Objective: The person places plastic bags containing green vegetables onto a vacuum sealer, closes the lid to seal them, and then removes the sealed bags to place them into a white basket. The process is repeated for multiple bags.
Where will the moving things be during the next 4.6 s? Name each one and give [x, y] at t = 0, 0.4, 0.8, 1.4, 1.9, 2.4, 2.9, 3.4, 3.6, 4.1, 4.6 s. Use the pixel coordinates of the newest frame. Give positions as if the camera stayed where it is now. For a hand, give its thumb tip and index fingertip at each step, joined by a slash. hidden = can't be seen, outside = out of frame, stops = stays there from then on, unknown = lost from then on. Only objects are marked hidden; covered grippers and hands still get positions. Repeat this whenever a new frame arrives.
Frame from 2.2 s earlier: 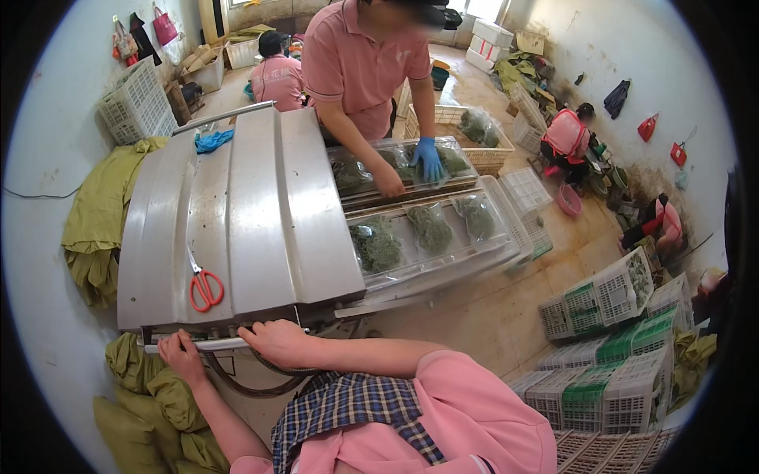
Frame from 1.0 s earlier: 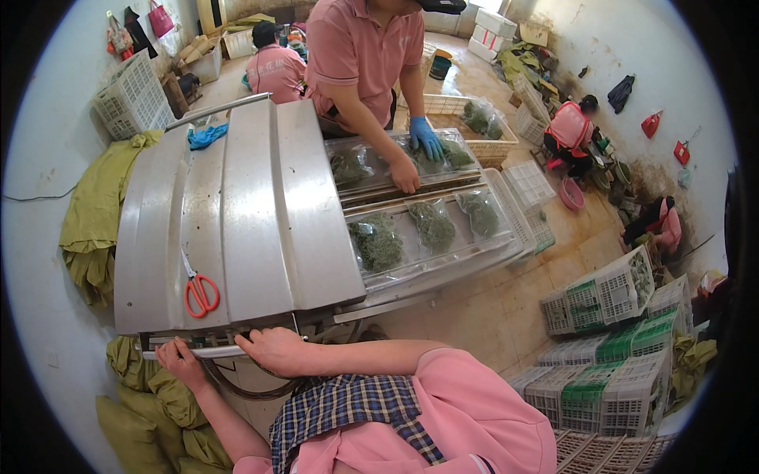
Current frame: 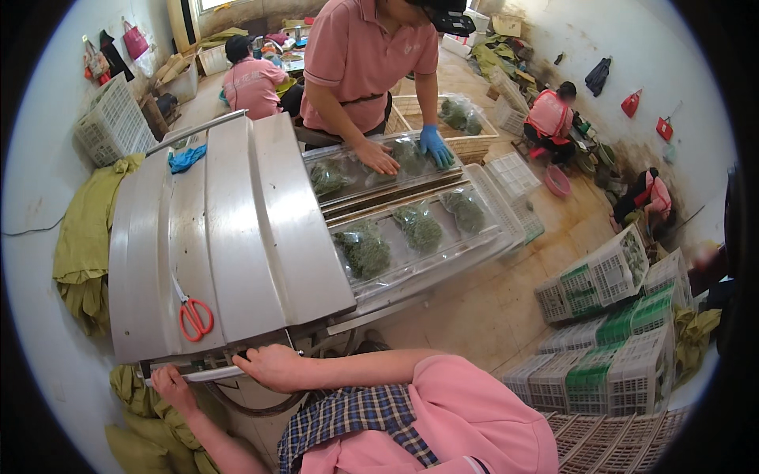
steel vacuum sealer lid: [225, 237] [223, 237] [224, 229] [230, 213] [273, 196] [349, 178] [370, 195] [386, 197] stops
left hand: [169, 366]/[174, 374] [167, 364]/[173, 374] [162, 360]/[172, 374] [158, 357]/[167, 371] [196, 361]/[201, 378] [365, 342]/[363, 328] [395, 312]/[394, 299] [369, 319]/[377, 307] [256, 315]/[256, 304] [159, 309]/[159, 311] [165, 310]/[177, 308]
right hand: [262, 374]/[238, 355] [261, 372]/[238, 356] [261, 371]/[238, 354] [281, 366]/[264, 352] [356, 357]/[349, 344] [436, 297]/[440, 288] [443, 284]/[441, 280] [421, 312]/[426, 294] [286, 331]/[284, 306] [241, 280]/[262, 271] [201, 298]/[217, 286]

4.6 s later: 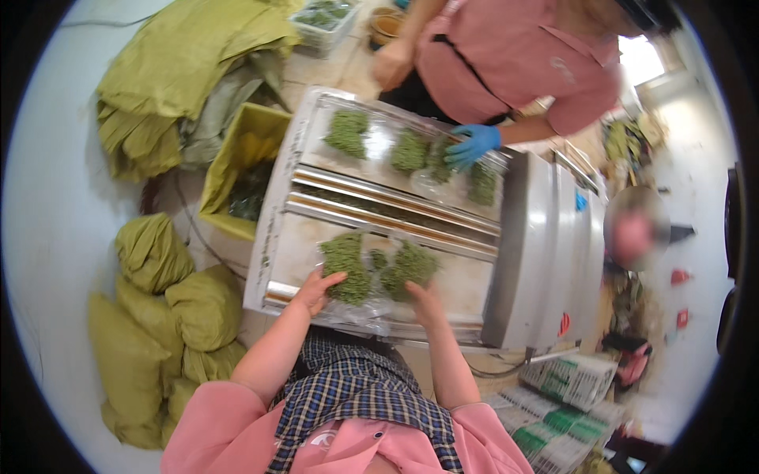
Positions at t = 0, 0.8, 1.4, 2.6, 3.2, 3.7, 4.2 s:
bunch of sealed vegetable bags: [375, 270] [543, 374] [609, 335] hidden hidden hidden hidden
left hand: [344, 275]/[341, 263] [528, 372]/[525, 347] [615, 305]/[608, 305] [430, 309]/[429, 302] [367, 284]/[359, 267] [363, 287]/[357, 267] [313, 250]/[310, 233]
right hand: [407, 284]/[415, 268] [524, 388]/[525, 371] [599, 343]/[596, 331] [521, 318]/[522, 313] [425, 333]/[437, 306] [424, 311]/[433, 294] [431, 299]/[444, 279]

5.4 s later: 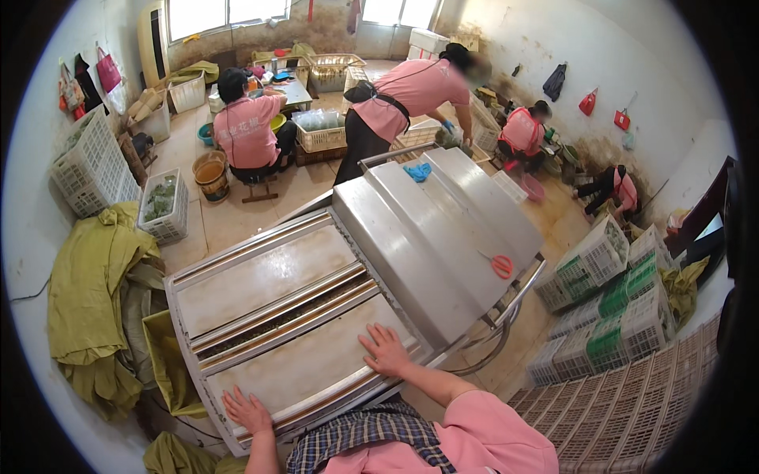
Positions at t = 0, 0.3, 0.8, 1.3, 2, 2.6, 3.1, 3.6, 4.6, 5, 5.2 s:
plastic bag of green vegetables: hidden hidden hidden hidden hidden hidden [286, 328] [282, 384] [246, 395] stops
left hand: [250, 399]/[234, 390] [252, 398]/[233, 389] [252, 397]/[234, 387] [260, 369]/[247, 354] [222, 312]/[233, 304] [228, 329]/[246, 326] [278, 344]/[280, 339] [274, 401]/[278, 395] [240, 422]/[230, 414] [260, 435]/[249, 432] [263, 437]/[254, 434]
right hand: [367, 357]/[362, 336] [367, 357]/[361, 336] [369, 356]/[364, 335] [358, 350]/[357, 333] [316, 328]/[318, 321] [337, 320]/[327, 324] [308, 327]/[307, 336] [305, 375]/[305, 377] [287, 408]/[289, 400] [300, 426]/[293, 425] [308, 429]/[294, 428]

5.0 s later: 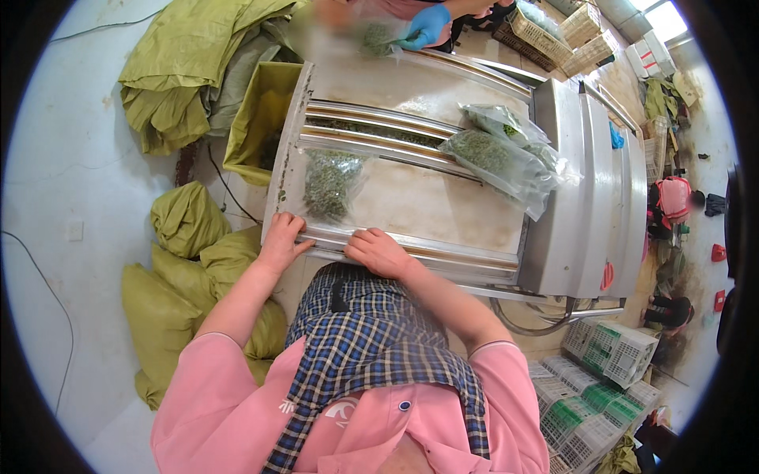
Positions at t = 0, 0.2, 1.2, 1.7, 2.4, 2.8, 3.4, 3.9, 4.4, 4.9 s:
plastic bag of green vegetables: hidden hidden hidden [446, 188] [411, 184] [410, 184] [405, 199] [400, 193] stops
plastic bag of green vegetables: hidden hidden hidden [523, 199] [523, 199] [523, 199] [523, 199] [508, 188] [491, 232] [483, 223]
left hand: [307, 239]/[300, 229] [307, 242]/[302, 234] [456, 176]/[454, 184] [419, 189]/[421, 189] [374, 198]/[383, 173] [368, 197]/[379, 173] [366, 205]/[375, 187] [477, 207]/[466, 197] [437, 238]/[437, 229] [436, 230]/[444, 208]
right hand: [356, 257]/[351, 250] [361, 264]/[349, 254] [424, 232]/[433, 218] [474, 210]/[455, 209] [437, 218]/[444, 202] [432, 219]/[437, 212] [434, 238]/[437, 235] [497, 241]/[489, 238] [498, 218]/[480, 227] [492, 245]/[490, 241]

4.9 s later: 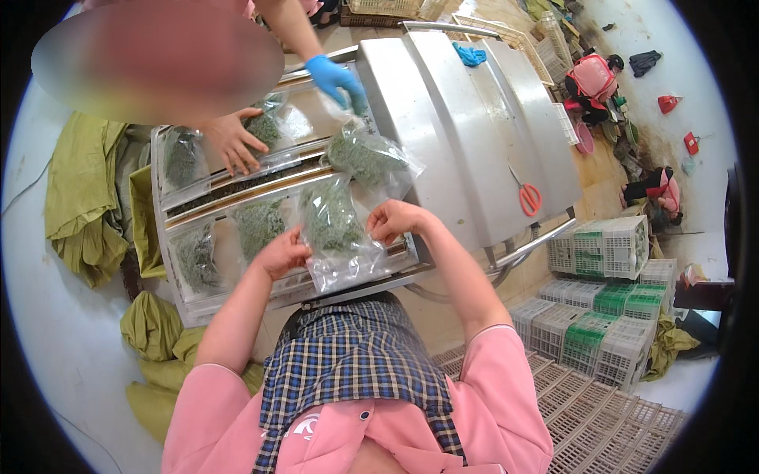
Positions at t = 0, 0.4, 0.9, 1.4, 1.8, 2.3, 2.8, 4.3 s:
plastic bag of green vegetables: [336, 228] [332, 204] [351, 217] stops
left hand: [309, 251]/[314, 225] [304, 230]/[306, 199] [321, 246]/[323, 215] [322, 280]/[326, 268] [312, 288]/[333, 271] [319, 292]/[334, 274] [244, 308]/[246, 293] [243, 310]/[249, 297]
right hand: [374, 236]/[372, 232] [372, 213]/[374, 210] [392, 230]/[391, 225] [384, 268]/[378, 263] [388, 282]/[371, 271] [382, 276]/[374, 267] [388, 260]/[378, 252] [391, 266]/[381, 259]

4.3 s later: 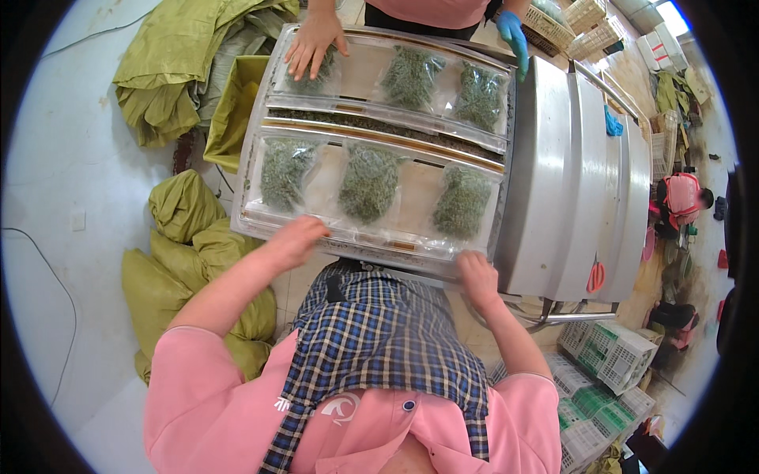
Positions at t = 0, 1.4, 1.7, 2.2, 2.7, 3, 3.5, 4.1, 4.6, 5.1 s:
left hand: [307, 240]/[321, 231] [406, 180]/[405, 143] [385, 166]/[386, 133] [307, 157]/[304, 131] [381, 176]/[391, 150] [428, 232]/[446, 204] [430, 241]/[446, 219] [301, 170]/[294, 143] stops
right hand: [464, 270]/[461, 259] [447, 189]/[473, 163] [445, 189]/[470, 162] [448, 194]/[470, 167] [444, 202]/[462, 175] [468, 212]/[490, 190] [454, 213]/[475, 190] [449, 212]/[465, 192] [423, 224]/[428, 212] [421, 229]/[425, 218]

